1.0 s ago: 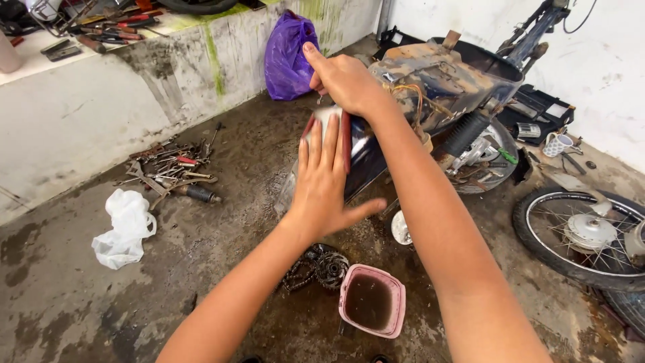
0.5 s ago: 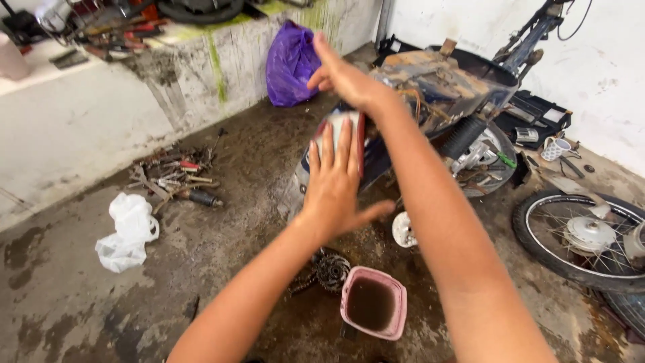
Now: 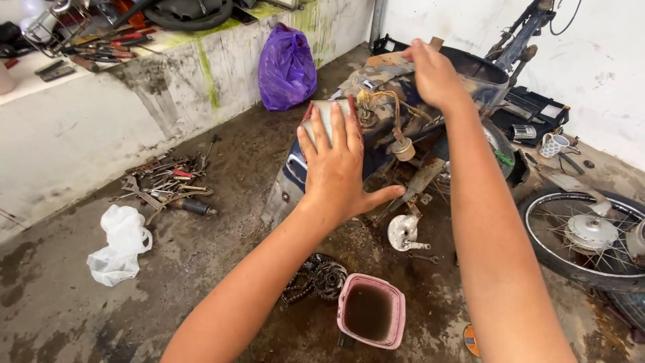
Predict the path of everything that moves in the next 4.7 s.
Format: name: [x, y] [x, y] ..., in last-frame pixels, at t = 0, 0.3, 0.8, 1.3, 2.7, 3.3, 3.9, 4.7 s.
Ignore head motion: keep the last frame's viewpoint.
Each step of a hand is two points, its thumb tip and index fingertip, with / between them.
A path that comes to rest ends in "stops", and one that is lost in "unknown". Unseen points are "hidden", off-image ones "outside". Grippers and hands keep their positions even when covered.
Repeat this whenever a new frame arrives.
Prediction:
folded red and white sandpaper: [330, 125] [329, 118] [335, 129] [334, 134] [321, 119] [338, 142] [314, 156] [290, 151]
left hand: [406, 196]/[349, 111] [413, 193]/[348, 104] [394, 208]/[355, 115] [398, 200]/[354, 110] [388, 185]/[340, 99] [396, 208]/[355, 122] [374, 219]/[322, 141] [343, 196]/[299, 140]
right hand: [417, 44]/[403, 61] [413, 44]/[398, 69] [411, 45]/[413, 46] [407, 42]/[409, 50] [401, 52]/[408, 59] [411, 44]/[419, 56] [404, 43]/[412, 66] [407, 252]/[393, 259]

